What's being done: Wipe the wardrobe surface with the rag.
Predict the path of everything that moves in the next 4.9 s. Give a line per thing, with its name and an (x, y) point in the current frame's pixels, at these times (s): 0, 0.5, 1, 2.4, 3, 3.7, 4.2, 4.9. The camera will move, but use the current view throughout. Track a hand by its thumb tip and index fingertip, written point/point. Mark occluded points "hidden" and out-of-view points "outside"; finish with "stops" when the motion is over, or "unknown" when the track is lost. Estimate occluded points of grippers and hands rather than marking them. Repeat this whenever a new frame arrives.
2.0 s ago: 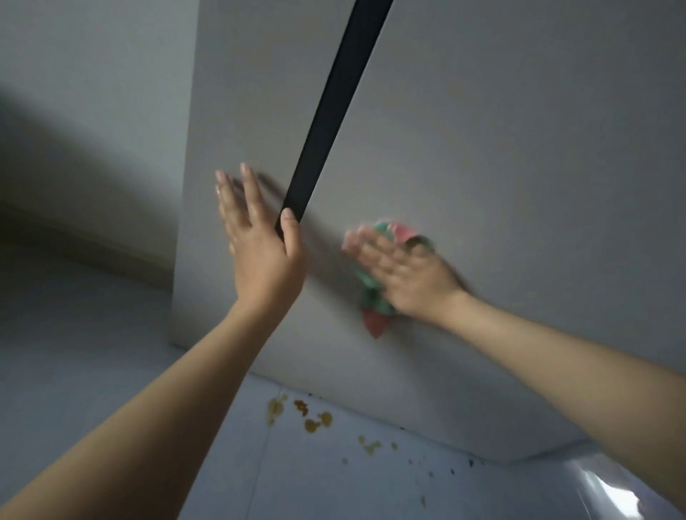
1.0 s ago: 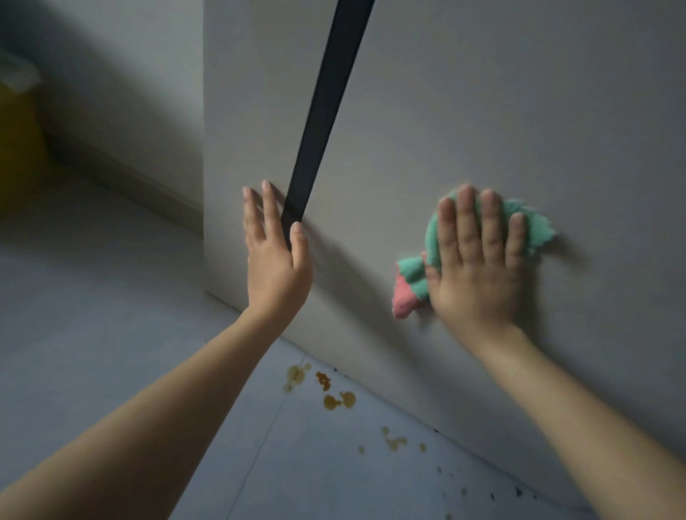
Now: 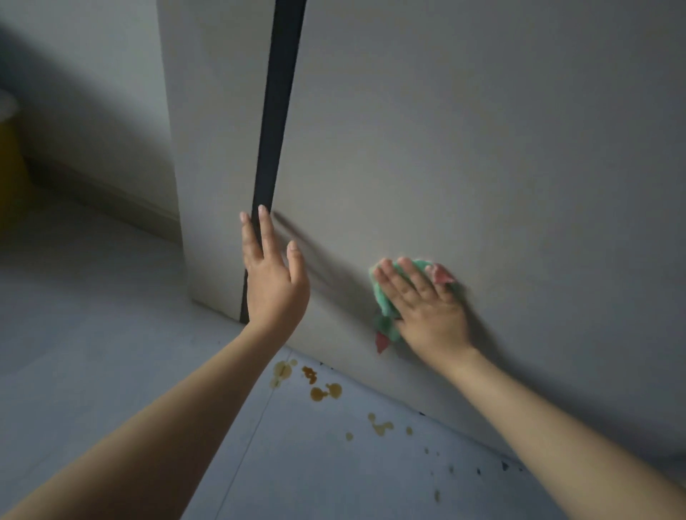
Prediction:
green and pink rag: (407, 295) (535, 252) (494, 288) (518, 310) (485, 329) (383, 360) (364, 358) (475, 395)
left hand: (290, 238)/(260, 201) (352, 260)/(320, 229) (382, 283)/(351, 250) (392, 278)/(349, 251) (395, 273)/(355, 246) (287, 280)/(251, 262) (261, 316)/(223, 304) (369, 341)/(340, 327)
right hand: (394, 301)/(381, 259) (498, 237)/(560, 197) (468, 278)/(506, 240) (490, 299)/(529, 266) (461, 317)/(467, 280) (391, 369)/(348, 344) (359, 371)/(326, 357) (483, 396)/(459, 375)

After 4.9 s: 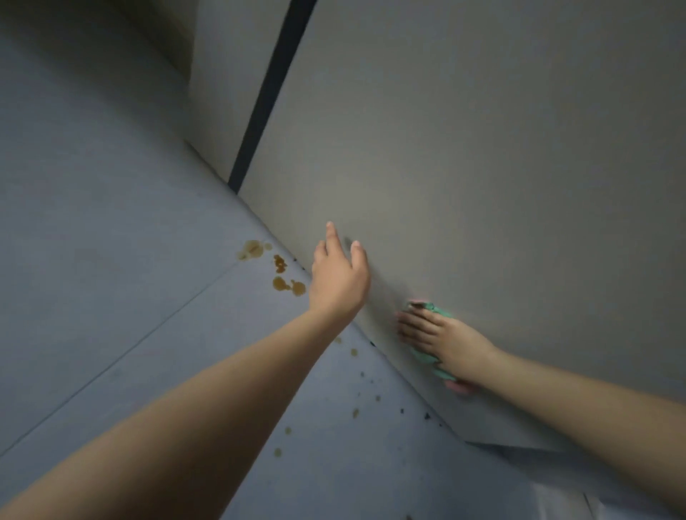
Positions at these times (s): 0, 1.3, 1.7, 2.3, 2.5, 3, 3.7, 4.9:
green and pink rag: (432, 343) (437, 386) (458, 414) (417, 381) (445, 397) (487, 412) (477, 394) (563, 296)
left hand: (354, 239)/(329, 218) (412, 297)/(374, 267) (414, 293)/(375, 265) (409, 290)/(375, 264) (410, 284)/(374, 257) (437, 288)/(401, 262) (444, 247)/(399, 247) (500, 159)/(441, 155)
right hand: (439, 346)/(425, 321) (427, 392)/(399, 369) (455, 426)/(421, 396) (410, 382)/(385, 360) (437, 401)/(406, 377) (490, 444)/(461, 386) (494, 444)/(468, 375) (547, 310)/(552, 256)

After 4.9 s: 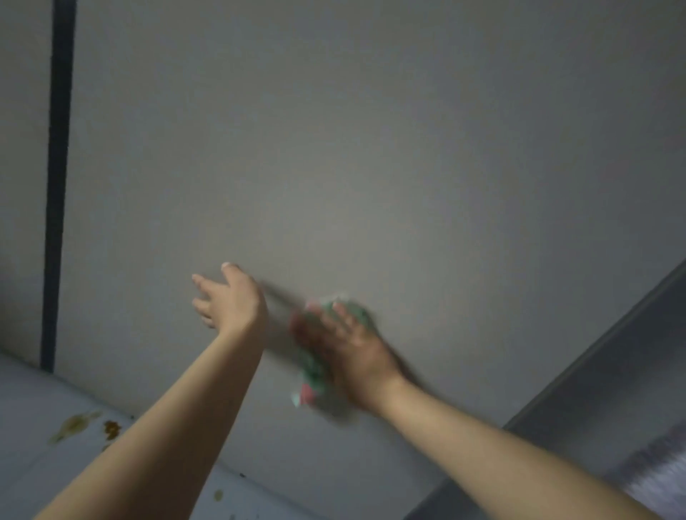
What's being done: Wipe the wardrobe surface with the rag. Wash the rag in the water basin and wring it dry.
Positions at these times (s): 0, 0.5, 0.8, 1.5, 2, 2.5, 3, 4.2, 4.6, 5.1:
green and pink rag: (327, 345) (385, 206) (334, 329) (333, 315) (433, 295) (567, 239) (328, 393) hidden outside outside
left hand: (220, 269)/(191, 279) (190, 254)/(157, 260) (211, 259)/(182, 265) (222, 245)/(195, 250) (344, 250)/(295, 222) (387, 278)/(337, 242) (294, 294)/(320, 311) unknown
right hand: (319, 361)/(308, 319) (355, 210)/(370, 150) (334, 334)/(311, 298) (333, 321)/(311, 283) (410, 298)/(414, 245) (549, 232)/(599, 181) (330, 355)/(316, 354) unknown

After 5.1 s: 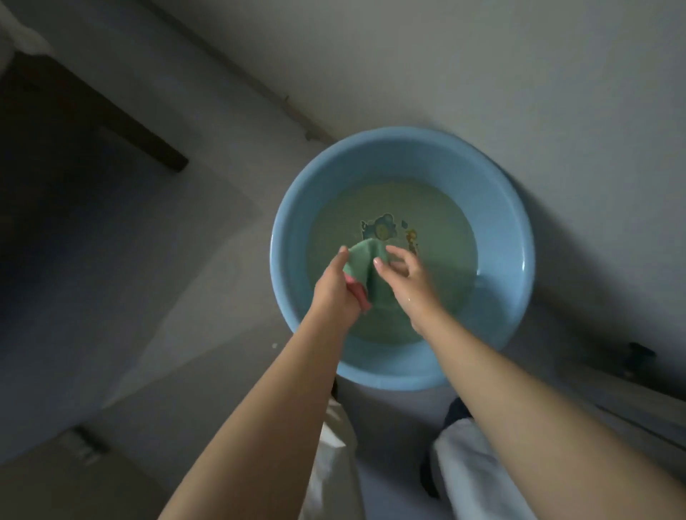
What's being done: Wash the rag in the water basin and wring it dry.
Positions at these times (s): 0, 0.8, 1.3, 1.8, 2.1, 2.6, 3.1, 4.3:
green and pink rag: (364, 268) (368, 246) (381, 236) (386, 255) (375, 255) (380, 264) (376, 261) (387, 256)
left hand: (348, 251)/(353, 265) (356, 241)/(341, 237) (374, 213)/(379, 217) (365, 235)/(359, 237) (377, 220)/(387, 239) (369, 227)/(383, 254) (367, 231)/(365, 251) (374, 226)/(393, 225)
right hand: (372, 260)/(380, 248) (375, 245)/(387, 238) (391, 210)/(377, 236) (415, 231)/(417, 237) (378, 227)/(366, 241) (386, 228)/(373, 258) (381, 242)/(369, 252) (384, 241)/(382, 243)

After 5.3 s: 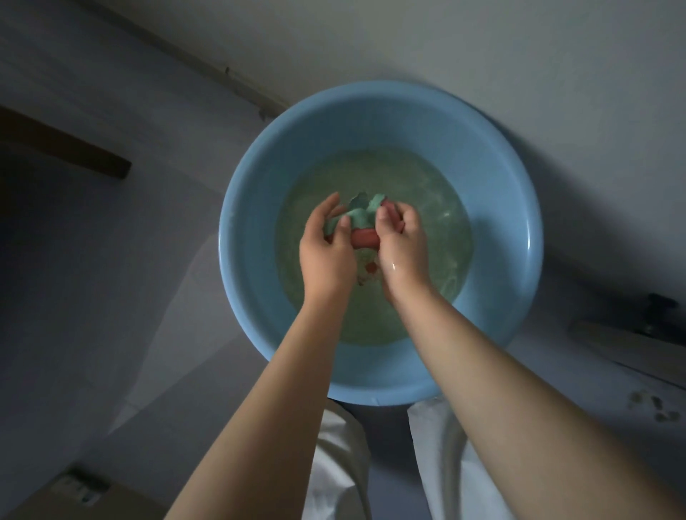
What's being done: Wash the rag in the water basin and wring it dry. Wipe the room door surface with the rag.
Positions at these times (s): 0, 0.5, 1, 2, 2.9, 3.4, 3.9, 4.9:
green and pink rag: (363, 225) (363, 233) (389, 230) (386, 253) hidden hidden hidden hidden
left hand: (345, 220)/(343, 195) (335, 176)/(357, 178) (363, 207)/(391, 217) (370, 220)/(402, 236) unknown
right hand: (373, 204)/(373, 203) (351, 211)/(346, 210) (382, 196)/(376, 244) (423, 206)/(396, 246) unknown

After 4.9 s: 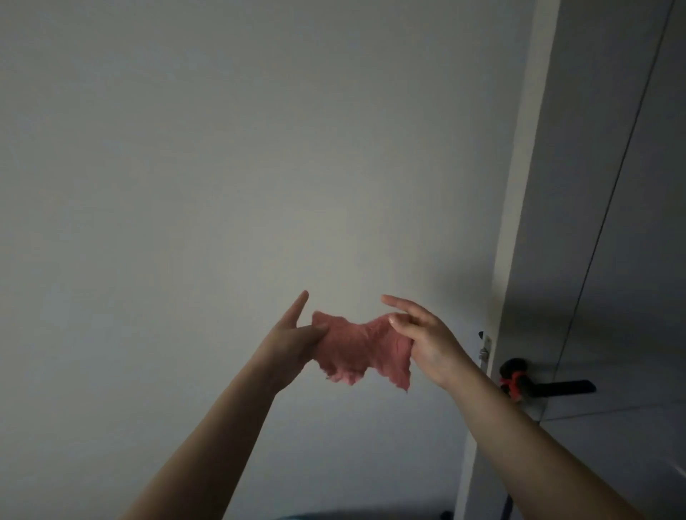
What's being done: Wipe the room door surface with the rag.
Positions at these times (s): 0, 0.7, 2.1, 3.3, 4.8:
green and pink rag: (362, 346) (394, 328) (568, 355) (625, 371) hidden
grey door with black stripe and handle: (606, 257) (606, 257) (600, 237) outside outside
left hand: (326, 329)/(310, 293) (363, 303)/(360, 318) (518, 259)/(502, 255) (624, 306)/(580, 295) outside
right hand: (385, 321)/(379, 302) (414, 300)/(421, 310) (605, 325)/(603, 332) (651, 341)/(637, 331) unknown

